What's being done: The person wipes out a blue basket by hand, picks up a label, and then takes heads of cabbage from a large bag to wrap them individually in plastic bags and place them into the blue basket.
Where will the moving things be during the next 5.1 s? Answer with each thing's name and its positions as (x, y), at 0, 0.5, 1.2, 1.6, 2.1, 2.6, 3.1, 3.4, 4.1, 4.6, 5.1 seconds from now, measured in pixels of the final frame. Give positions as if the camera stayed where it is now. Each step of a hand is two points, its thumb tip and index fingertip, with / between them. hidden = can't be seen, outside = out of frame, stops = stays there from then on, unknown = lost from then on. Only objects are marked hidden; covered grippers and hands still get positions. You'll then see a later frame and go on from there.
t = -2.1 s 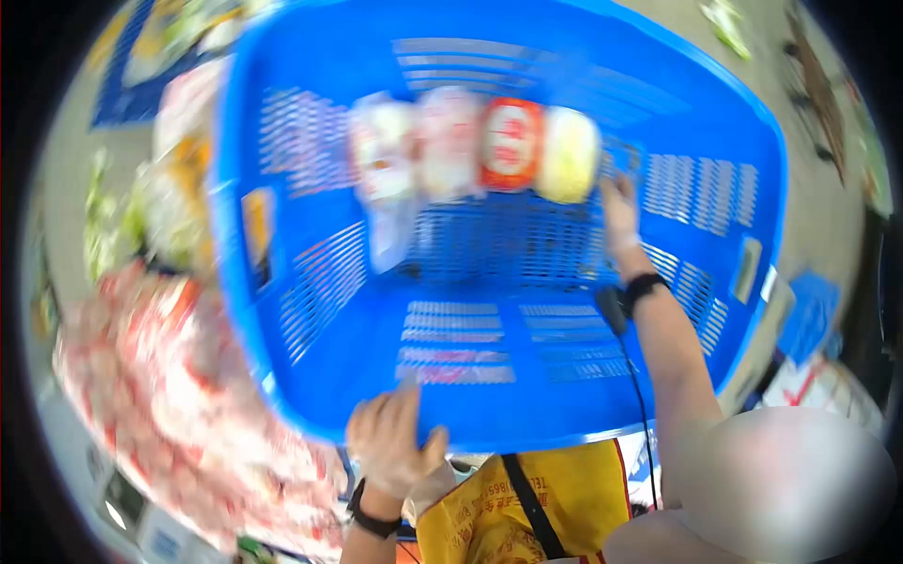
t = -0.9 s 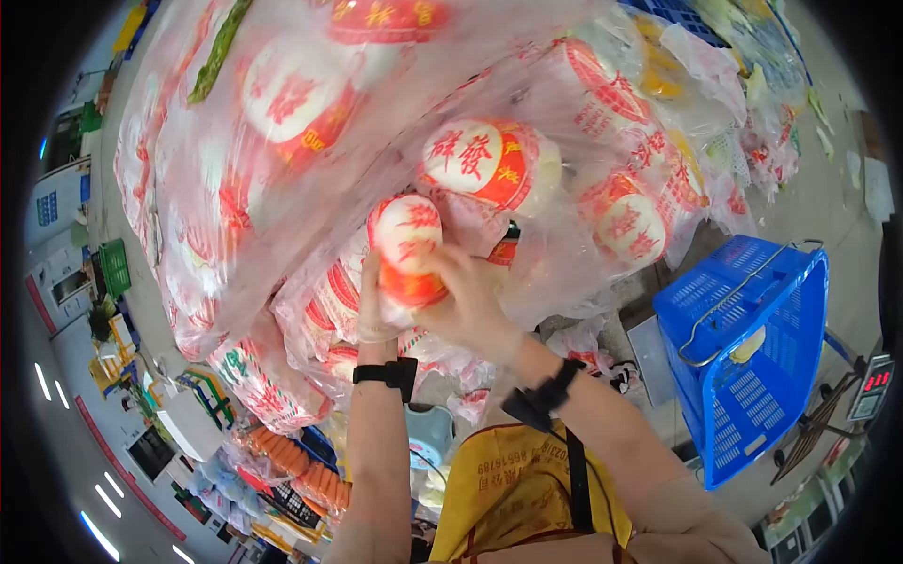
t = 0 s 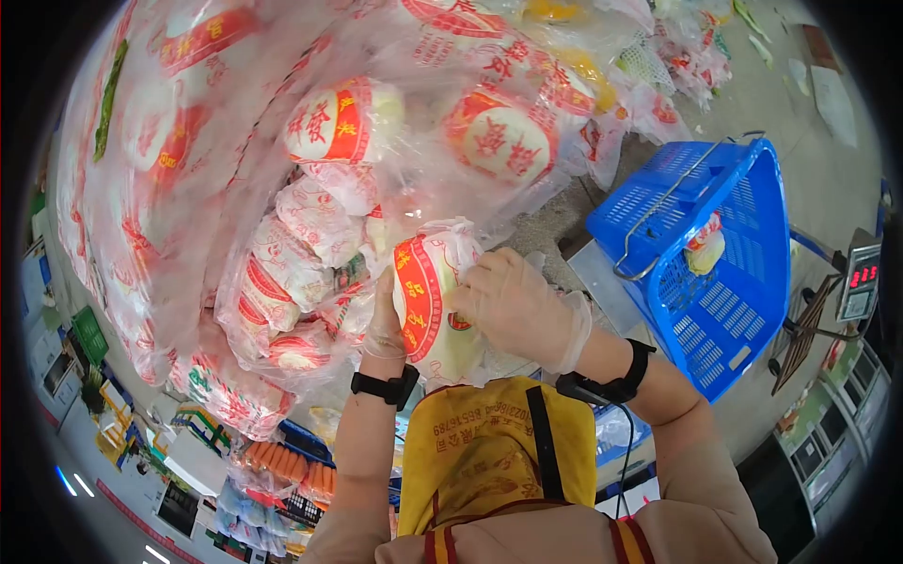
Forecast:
pale napa cabbage: (439, 306) (462, 328) (557, 343) (537, 356) (547, 367) (556, 377) (652, 345) (690, 353) (653, 230) hidden hidden
red-printed plastic wrapper: (432, 296) (490, 321) (606, 359) (571, 332) (613, 344) (598, 358) (639, 292) (699, 297) (567, 305) hidden hidden
left hand: (382, 260)/(433, 247) (408, 286)/(464, 268) (523, 290)/(572, 282) (512, 294)/(545, 287) unknown
right hand: (469, 310)/(448, 291) (569, 321)/(567, 309) (704, 339)/(702, 328) (631, 276)/(630, 278) (650, 310)/(652, 306) (659, 306)/(652, 296) (655, 375)/(650, 318) (706, 363)/(675, 336) (663, 225)/(653, 217) (708, 227)/(702, 219) (371, 144)/(381, 130)

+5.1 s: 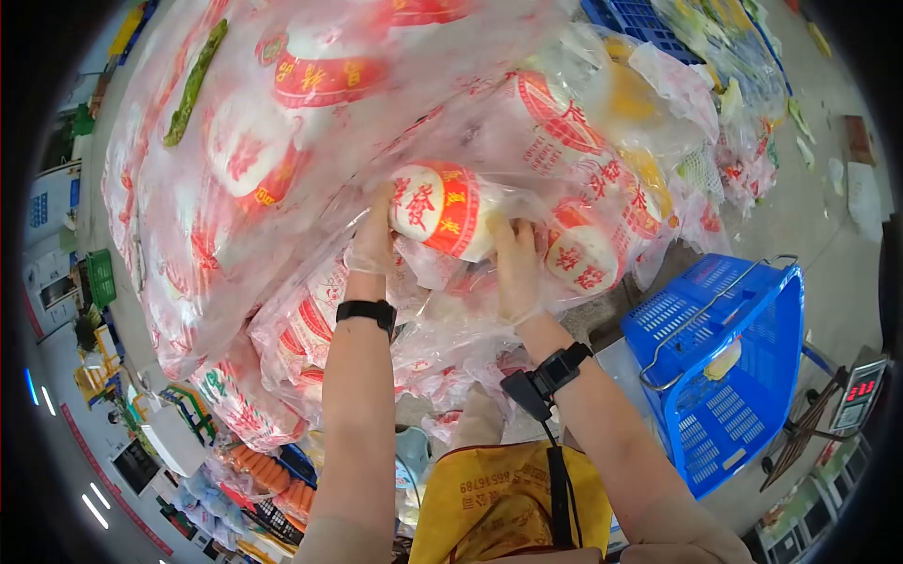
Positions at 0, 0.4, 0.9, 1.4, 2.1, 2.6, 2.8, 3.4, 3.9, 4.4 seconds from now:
pale napa cabbage: (444, 210) (467, 280) (472, 365) (582, 418) (602, 446) (571, 456) (573, 434) (530, 444) (630, 456) (724, 463)
red-printed plastic wrapper: (439, 209) (464, 279) (473, 362) (582, 418) (602, 444) (612, 458) (615, 464) (585, 413) (630, 384) (620, 414)
left hand: (390, 184)/(399, 183) (398, 276)/(418, 266) (439, 335)/(480, 326) (567, 364)/(583, 363) (586, 388)/(611, 399) (567, 400)/(596, 404) (564, 400)/(594, 401) (521, 398)/(555, 394) (600, 410)/(608, 395) (586, 448)/(579, 433)
right hand: (471, 239)/(478, 222) (524, 273)/(506, 255) (526, 419)/(518, 394) (611, 409)/(610, 388) (627, 461)/(632, 443) (673, 460)/(669, 439) (704, 491)/(693, 484) (624, 438)/(617, 417) (630, 470)/(638, 403) (740, 459)/(713, 433)

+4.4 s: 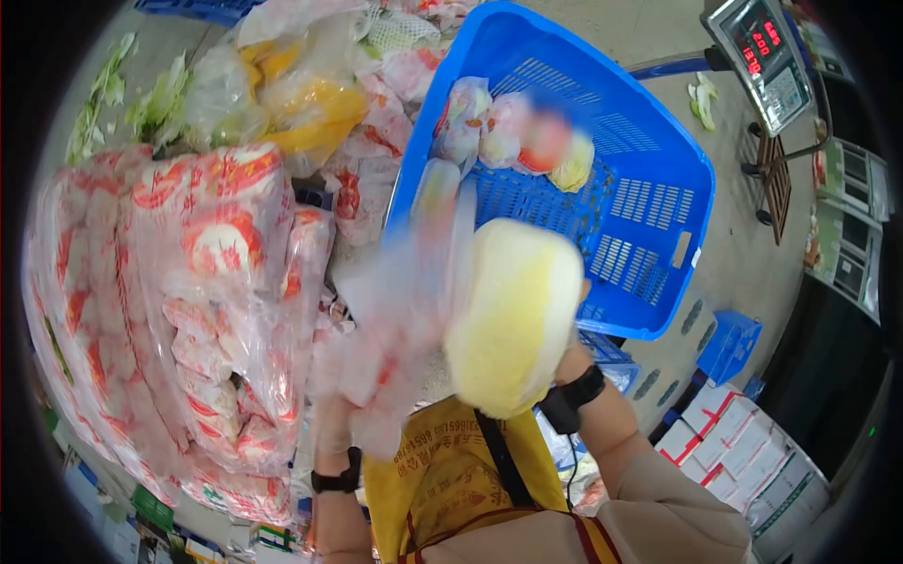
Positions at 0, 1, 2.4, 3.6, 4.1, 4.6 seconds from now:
pale napa cabbage: (514, 316) (474, 209) stops
pale napa cabbage: (191, 315) (191, 315) (237, 379) (343, 382) (364, 381) (358, 396)
red-printed plastic wrapper: (191, 315) (191, 315) (236, 377) (340, 380) (361, 379) (370, 392)
left hand: (373, 382)/(372, 368) (256, 364)/(254, 353) (186, 367)/(199, 346) (297, 351)/(327, 338) (322, 354)/(350, 342) (316, 365)/(347, 348)
right hand: (581, 281)/(514, 271) (494, 170)/(502, 157) (209, 368)/(201, 344) (347, 372)/(321, 362) (372, 385)/(360, 374) (404, 358)/(407, 362)

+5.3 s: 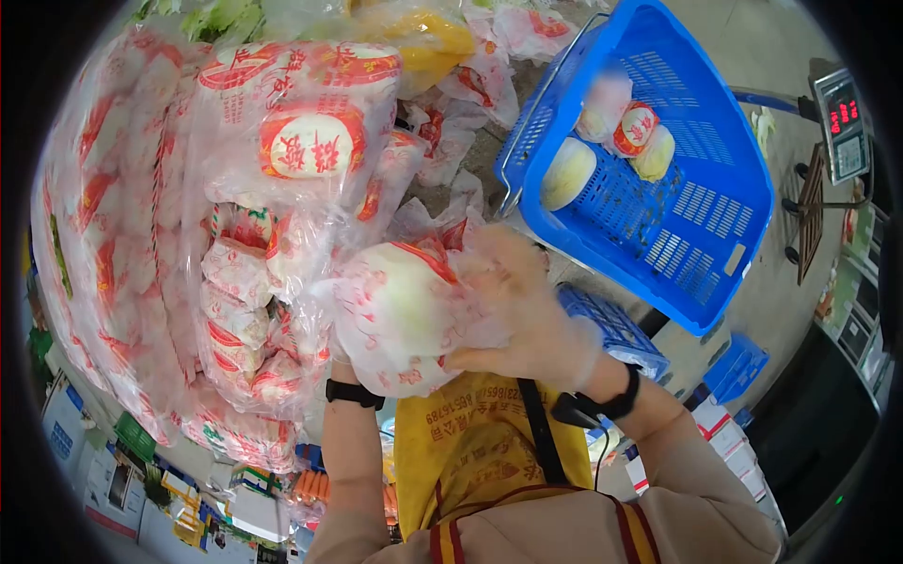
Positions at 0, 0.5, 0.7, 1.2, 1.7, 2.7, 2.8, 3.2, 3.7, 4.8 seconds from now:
pale napa cabbage: (402, 310) (423, 338) (436, 354) (456, 317) (460, 324) (661, 308) (672, 306) (663, 309) (681, 308) (694, 292)
red-printed plastic wrapper: (416, 313) (420, 334) (454, 322) (447, 270) (503, 287) (654, 266) (664, 270) (674, 299) (699, 317) (686, 338)
left hand: (339, 282)/(377, 257) (385, 298)/(424, 284) (412, 316)/(433, 291) (434, 290)/(450, 268) (463, 291)/(476, 270) (655, 265)/(657, 259) (662, 262)/(663, 255) (683, 280)/(676, 268) (697, 306)/(712, 297) (680, 362)/(676, 358)
right hand: (486, 301)/(497, 233) (452, 341)/(435, 317) (471, 244)/(467, 248) (543, 259)/(532, 260) (554, 307)/(544, 307) (704, 313)/(644, 251) (716, 315)/(655, 252) (688, 314)/(661, 287) (694, 308)/(680, 283) (726, 287)/(687, 261)

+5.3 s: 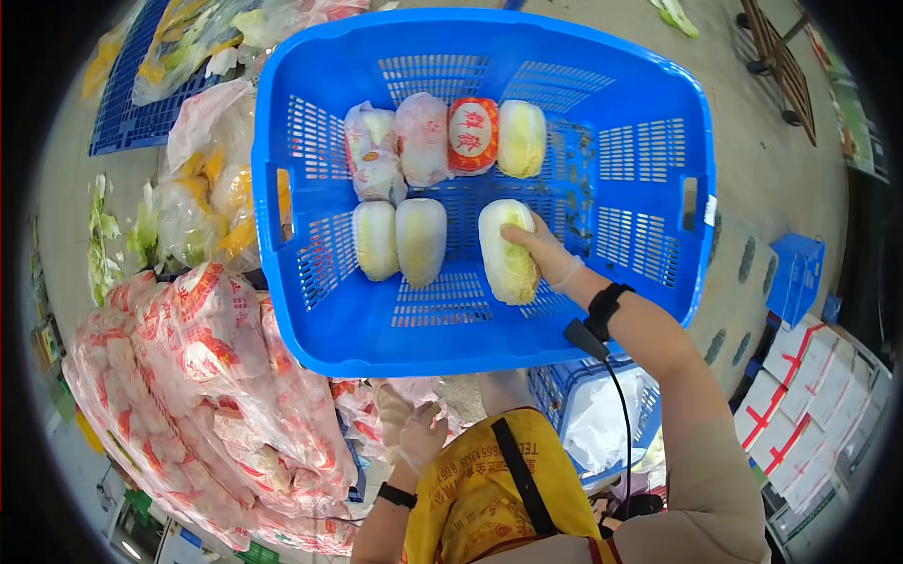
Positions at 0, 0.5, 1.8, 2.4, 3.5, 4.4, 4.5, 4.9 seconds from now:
pale napa cabbage: (508, 251) (464, 240) stops
pale napa cabbage: hidden hidden (229, 435) hidden hidden hidden hidden (332, 482)
red-printed plastic wrapper: hidden hidden (230, 431) hidden (180, 522) (257, 488) (254, 487) (317, 442)
left hand: (444, 420)/(437, 407) (385, 427)/(376, 411) (219, 440)/(225, 435) unknown
right hand: (503, 231)/(506, 211) (462, 238)/(472, 209) (228, 437)/(226, 404) (216, 470)/(199, 451) outside/(249, 561) (279, 477)/(277, 465) (272, 475)/(267, 460) (319, 429)/(321, 420)

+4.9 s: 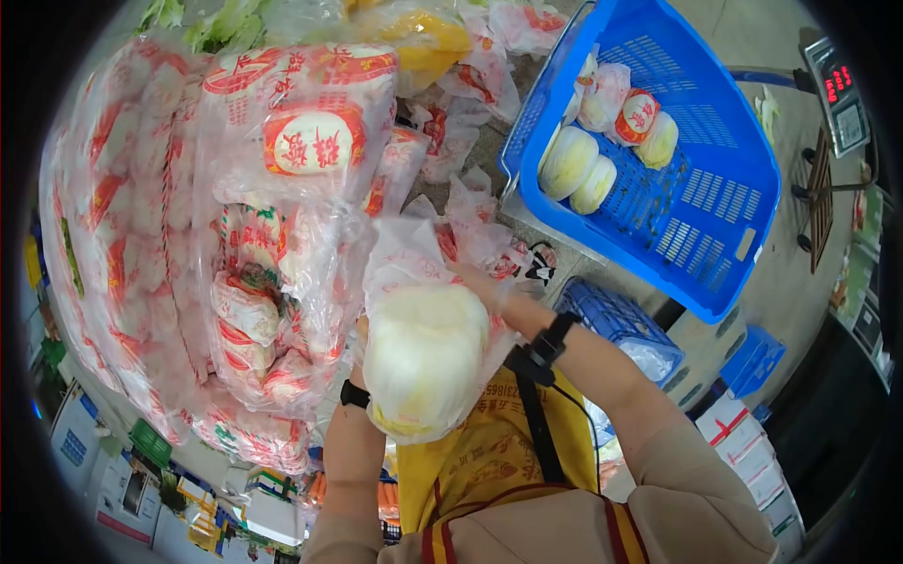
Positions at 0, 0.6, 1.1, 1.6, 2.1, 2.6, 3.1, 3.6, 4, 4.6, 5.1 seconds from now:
pale napa cabbage: (425, 358) (529, 354) (571, 343) (581, 337) (710, 263) (638, 201) (621, 195) stops
cabbage in red-printed wrapper: (246, 307) (246, 307) (246, 307) (246, 307) (246, 307) (246, 307) (246, 307) (246, 307) (236, 304) (280, 334) (341, 300)
red-printed plastic wrapper: (420, 303) (484, 324) (549, 313) (627, 375) (511, 352) (484, 305) (461, 263) hidden hidden hidden hidden
right hand: (437, 287)/(439, 277) (584, 307)/(527, 295) (615, 301)/(577, 293) (630, 305)/(592, 298) (742, 248)/(710, 229) (649, 182)/(636, 178) (661, 165)/(666, 150) (265, 277)/(259, 257) (225, 312)/(233, 297) (211, 298)/(205, 291) (348, 273)/(335, 265)

